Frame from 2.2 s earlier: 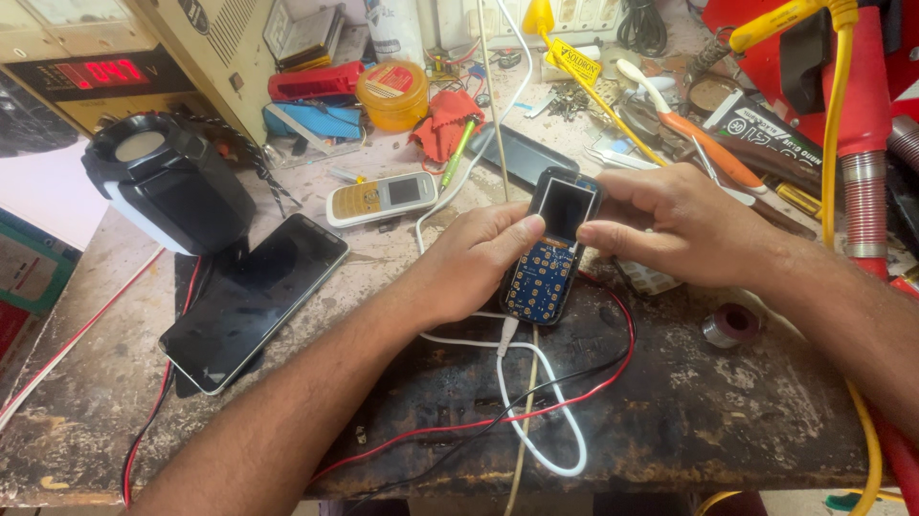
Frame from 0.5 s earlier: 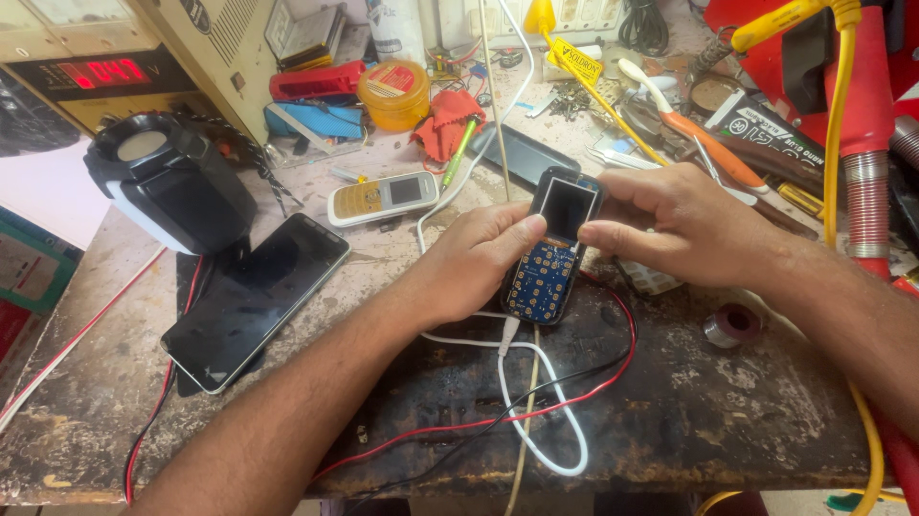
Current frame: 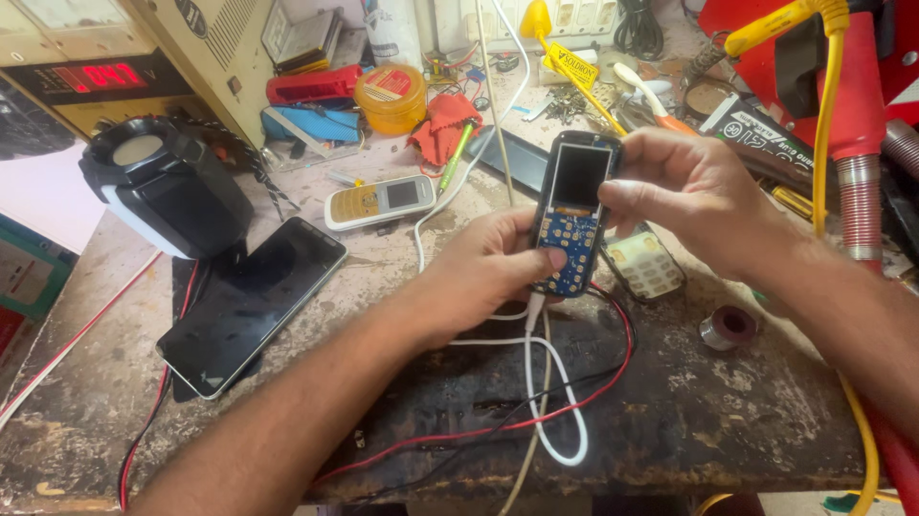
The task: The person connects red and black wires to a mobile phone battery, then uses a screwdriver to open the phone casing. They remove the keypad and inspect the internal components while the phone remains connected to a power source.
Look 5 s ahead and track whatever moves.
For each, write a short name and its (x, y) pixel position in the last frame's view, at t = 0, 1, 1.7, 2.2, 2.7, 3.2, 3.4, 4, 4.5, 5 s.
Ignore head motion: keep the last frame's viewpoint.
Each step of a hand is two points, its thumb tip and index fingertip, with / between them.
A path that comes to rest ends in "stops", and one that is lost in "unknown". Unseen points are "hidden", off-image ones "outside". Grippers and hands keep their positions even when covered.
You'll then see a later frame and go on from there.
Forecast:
opened black keypad phone with blue circuit board: (573, 215) (570, 214) (556, 221) (558, 223) (562, 230) (554, 212) (555, 211) (555, 223) (536, 217) (516, 236)
white charging cable: (569, 462) (587, 473) (586, 471) (585, 471) (590, 473) (580, 470) (579, 470) (576, 468) (558, 468) (543, 471)
left hand: (563, 256)/(579, 242) (571, 258)/(579, 220) (569, 248)/(568, 215) (561, 224)/(569, 208) (545, 221)/(553, 191) (535, 228)/(546, 160) (544, 219)/(548, 161) (545, 211)/(559, 179) (570, 269)/(524, 179) (552, 233)/(516, 190)
right hand: (607, 196)/(594, 178) (609, 190)/(602, 157) (611, 206)/(588, 158) (610, 207)/(590, 160) (597, 204)/(603, 175) (588, 284)/(593, 270) (589, 272)/(593, 261) (644, 148)/(633, 134) (667, 146)/(656, 127) (686, 133)/(675, 118)

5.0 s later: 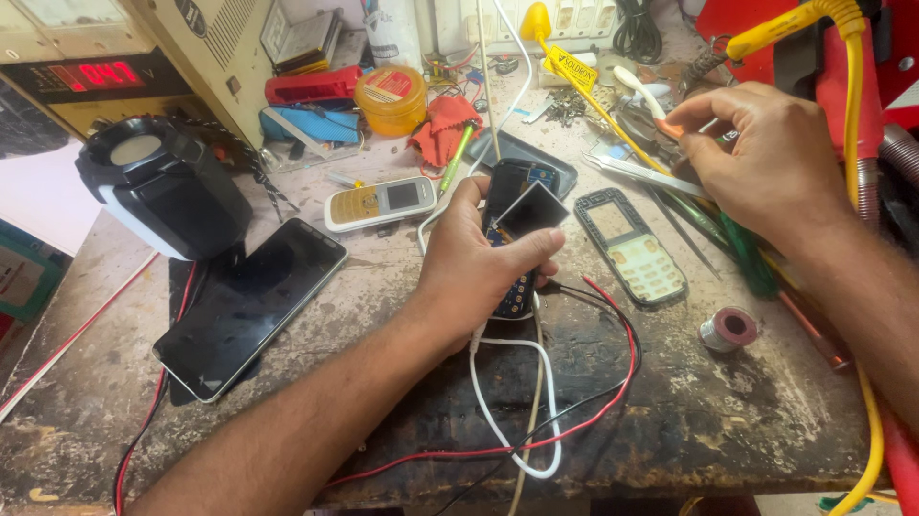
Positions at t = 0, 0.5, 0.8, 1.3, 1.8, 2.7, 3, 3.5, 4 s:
opened black keypad phone with blue circuit board: (517, 238) (495, 232) (489, 232) (482, 232) (491, 237) stops
white keypad membrane sheet: hidden (547, 251) (547, 251) (547, 251) (568, 212) (571, 225) (571, 219) stops
left hand: (553, 234)/(516, 191) (522, 199)/(502, 170) (511, 197)/(489, 151) (510, 217)/(479, 178) (544, 234)/(493, 183) (548, 230)/(503, 190) (541, 225)/(499, 187) stops
right hand: (686, 136)/(675, 121) (622, 173)/(622, 147) (577, 257)/(544, 197) (569, 257)/(549, 226) (579, 230)/(591, 204) (596, 216)/(576, 157) (600, 188)/(583, 136) (598, 212)/(596, 121) (596, 209)/(581, 133)

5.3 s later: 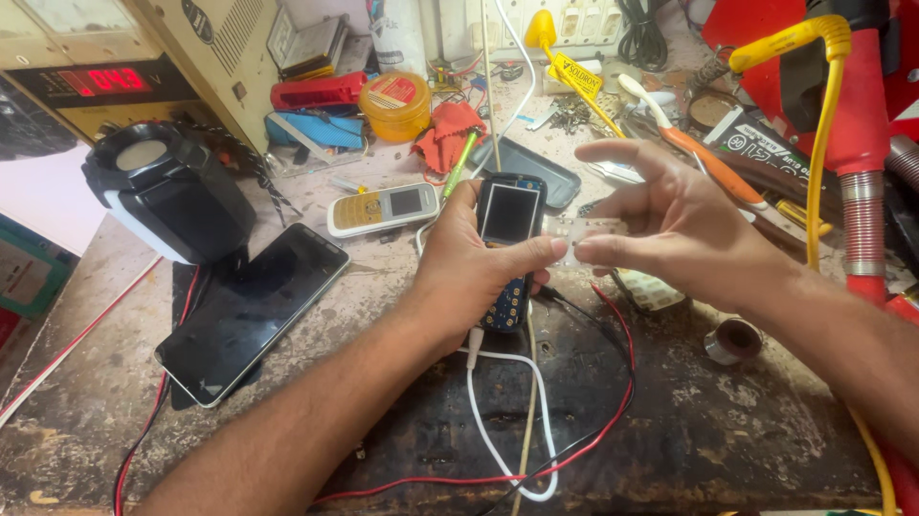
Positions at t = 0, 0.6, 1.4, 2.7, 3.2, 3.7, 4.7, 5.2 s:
opened black keypad phone with blue circuit board: (507, 252) (496, 242) (495, 243) (504, 252) (506, 251) (515, 255) (520, 253) (534, 227)
white keypad membrane sheet: (583, 239) (568, 223) (568, 225) (577, 221) (579, 222) (608, 182) (589, 258) (590, 257)
white charging cable: (540, 497) (538, 493) (539, 494) (543, 497) (544, 497) (553, 500) (564, 498) (638, 469)
left hand: (562, 245)/(522, 203) (546, 229)/(503, 187) (547, 228)/(505, 188) (549, 247)/(518, 201) (551, 245)/(514, 201) (532, 227)/(523, 198) (515, 261)/(532, 194) (521, 274)/(511, 141)
right hand: (594, 253)/(585, 160) (593, 228)/(574, 136) (603, 225)/(590, 161) (599, 231)/(585, 160) (600, 230)/(587, 158) (629, 185)/(632, 171) (586, 255)/(561, 205) (610, 242)/(595, 231)

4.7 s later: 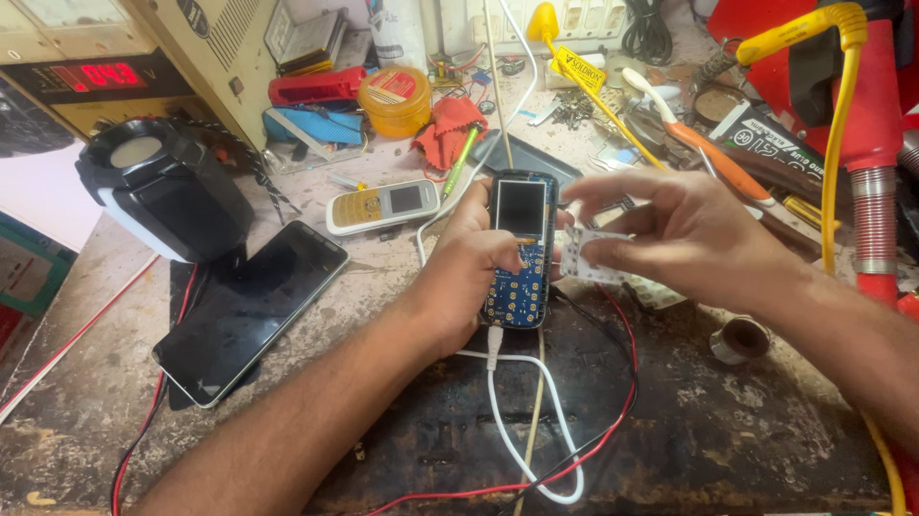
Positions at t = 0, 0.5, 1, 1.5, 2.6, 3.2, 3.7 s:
opened black keypad phone with blue circuit board: (521, 249) (536, 223) (544, 226) stops
white keypad membrane sheet: (592, 255) (593, 254) (562, 271) stops
white charging cable: (566, 499) (641, 470) (686, 440) (690, 439) stops
left hand: (516, 258)/(534, 189) (522, 272)/(512, 135) (532, 278)/(512, 137) (535, 276)/(516, 141) (535, 276)/(524, 143) stops
right hand: (589, 252)/(564, 200) (613, 238)/(598, 227) (587, 255)/(589, 214) (578, 259)/(584, 191) (582, 255)/(592, 179) stops

